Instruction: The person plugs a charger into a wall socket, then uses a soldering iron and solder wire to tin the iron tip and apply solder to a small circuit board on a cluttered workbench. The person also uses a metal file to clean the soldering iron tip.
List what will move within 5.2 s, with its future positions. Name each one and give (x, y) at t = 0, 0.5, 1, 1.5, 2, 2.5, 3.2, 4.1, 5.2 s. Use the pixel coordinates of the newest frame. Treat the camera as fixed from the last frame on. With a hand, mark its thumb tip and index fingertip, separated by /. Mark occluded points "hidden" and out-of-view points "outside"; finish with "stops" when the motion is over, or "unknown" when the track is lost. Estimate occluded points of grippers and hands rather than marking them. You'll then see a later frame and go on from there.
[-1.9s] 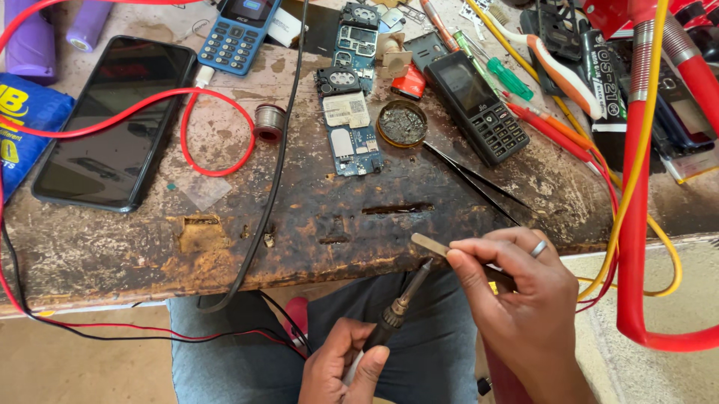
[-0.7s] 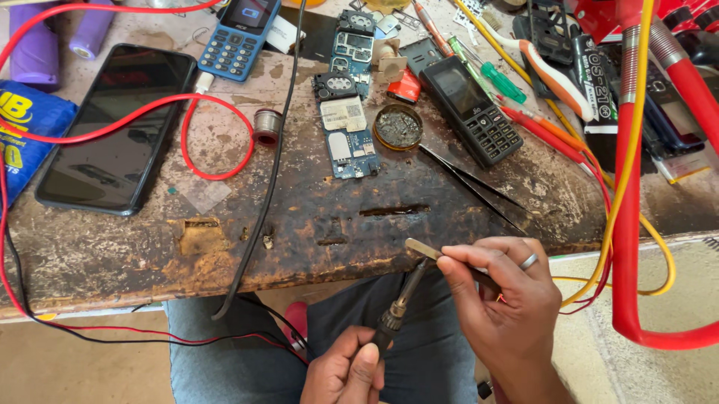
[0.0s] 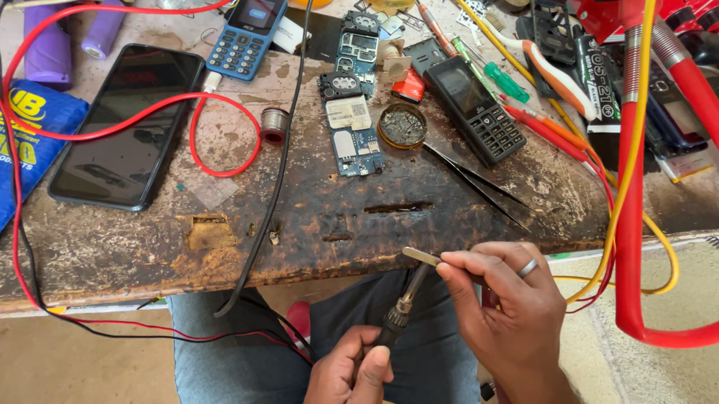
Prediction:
flat metal file: (461, 270) (469, 255) (461, 275) (464, 272) (467, 269) (485, 256) (483, 256) (467, 281) (465, 284)
left hand: (387, 349)/(386, 343) (385, 356)/(387, 351) (379, 350)/(396, 356) (375, 351)/(399, 360) (367, 346)/(394, 373) (365, 346)/(394, 375) (378, 352)/(393, 357) (389, 362)/(368, 348) (389, 358)/(353, 344)
right hand: (445, 265)/(456, 255) (461, 255)/(471, 249) (445, 267)/(454, 259) (450, 266)/(461, 255) (453, 266)/(463, 257) (471, 257)/(480, 246) (469, 254)/(481, 245) (452, 275)/(462, 263) (448, 277)/(460, 267)

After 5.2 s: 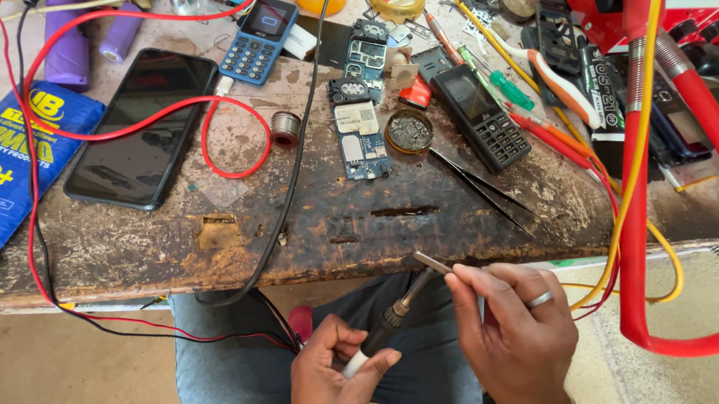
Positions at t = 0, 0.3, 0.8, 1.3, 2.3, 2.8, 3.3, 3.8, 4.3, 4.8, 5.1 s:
soldering iron with black and white handle: (386, 327) (385, 325) (386, 327) (389, 329) (392, 328) (422, 235) (480, 150) (537, 95) (409, 96) (446, 94) (438, 99)
flat metal file: (467, 282) (475, 269) (464, 277) (464, 270) (482, 252) (488, 182) (455, 96) stops
blue circuit board with white label: (359, 130) (359, 130) (359, 130) (359, 130) (359, 130) (359, 130) (359, 130) (359, 130) (365, 126) (384, 132) (392, 161)
small spool of solder wire: (285, 129) (285, 129) (285, 129) (285, 129) (285, 129) (285, 129) (285, 129) (292, 129) (298, 129) (307, 81) (347, 127)
left hand: (393, 354)/(358, 341) (392, 353)/(356, 343) (394, 354)/(359, 351) (394, 354)/(371, 350) (396, 358)/(374, 349) (416, 271)/(426, 257) (477, 183)/(461, 180) (320, 62)/(332, 31) (291, 120)/(302, 49) (314, 50)/(311, 39) (374, 101)/(362, 96)
right hand: (452, 275)/(464, 265) (461, 267)/(472, 257) (449, 269)/(461, 256) (450, 264)/(456, 251) (465, 245)/(473, 229) (482, 180)/(490, 158) (456, 197)/(490, 161) (527, 121)/(540, 103) (348, 147)/(376, 112) (396, 162)/(415, 116) (397, 166)/(410, 117)

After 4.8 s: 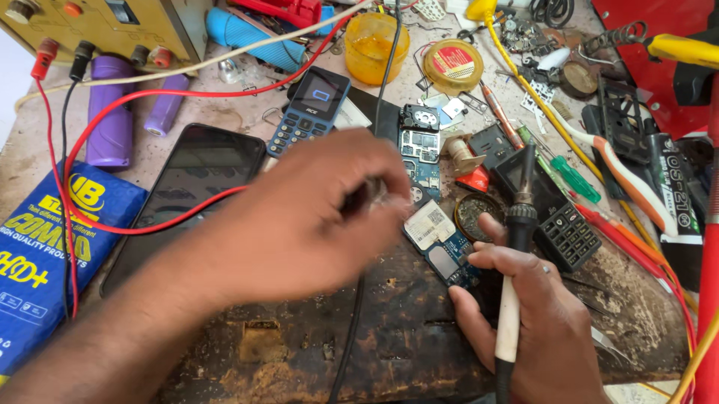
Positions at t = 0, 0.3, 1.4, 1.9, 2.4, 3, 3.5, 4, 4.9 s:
soldering iron with black and white handle: (519, 233) (508, 235) (579, 254) (616, 316) (587, 321) (577, 310) (576, 300) (574, 299) (676, 320)
blue circuit board with white label: (435, 233) (441, 266) (418, 229) stops
small spool of solder wire: (364, 198) (401, 239) hidden hidden hidden hidden hidden hidden hidden
left hand: (394, 221)/(390, 204) (450, 262)/(434, 249) (475, 277)/(466, 267) (479, 267)/(463, 264) (478, 269)/(460, 265) (476, 273)/(462, 269) (477, 272)/(463, 268) (476, 273)/(463, 267) (444, 223)/(471, 195)
right hand: (457, 294)/(483, 254) (457, 296)/(477, 253) (527, 300)/(551, 291) (658, 338)/(627, 314) (603, 325)/(591, 324) (598, 312)/(585, 309) (605, 300)/(611, 306) (603, 297)/(608, 302) (708, 336)/(686, 327)

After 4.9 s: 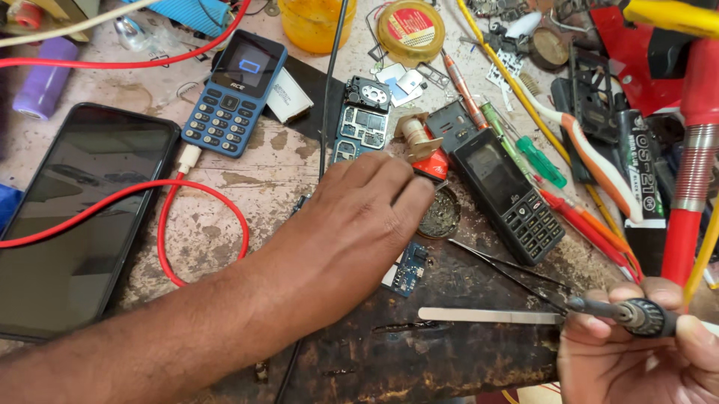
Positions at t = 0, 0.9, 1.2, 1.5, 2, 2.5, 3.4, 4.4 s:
soldering iron with black and white handle: (649, 319) (649, 305) (622, 304) (594, 313) (515, 246) (506, 240) (528, 313) (498, 327)
blue circuit board with white label: (395, 267) (395, 267) (396, 270) (398, 268) (394, 250) (381, 244) stops
small spool of solder wire: hidden hidden hidden (380, 187) (372, 187) (359, 188) (362, 184) (367, 188)
left hand: (383, 228)/(414, 193) (373, 224)/(395, 197) (383, 291)/(393, 253) (376, 305)/(375, 259) (384, 287)/(378, 230) (376, 292)/(371, 241) (378, 273)/(377, 229) (382, 278)/(378, 233)
right hand: (684, 337)/(661, 327) (691, 292)/(656, 312) (698, 338)/(655, 313) (587, 325)/(611, 317) (518, 243)/(547, 235) (510, 244)/(528, 241) (551, 324)/(545, 314) (498, 333)/(515, 327)

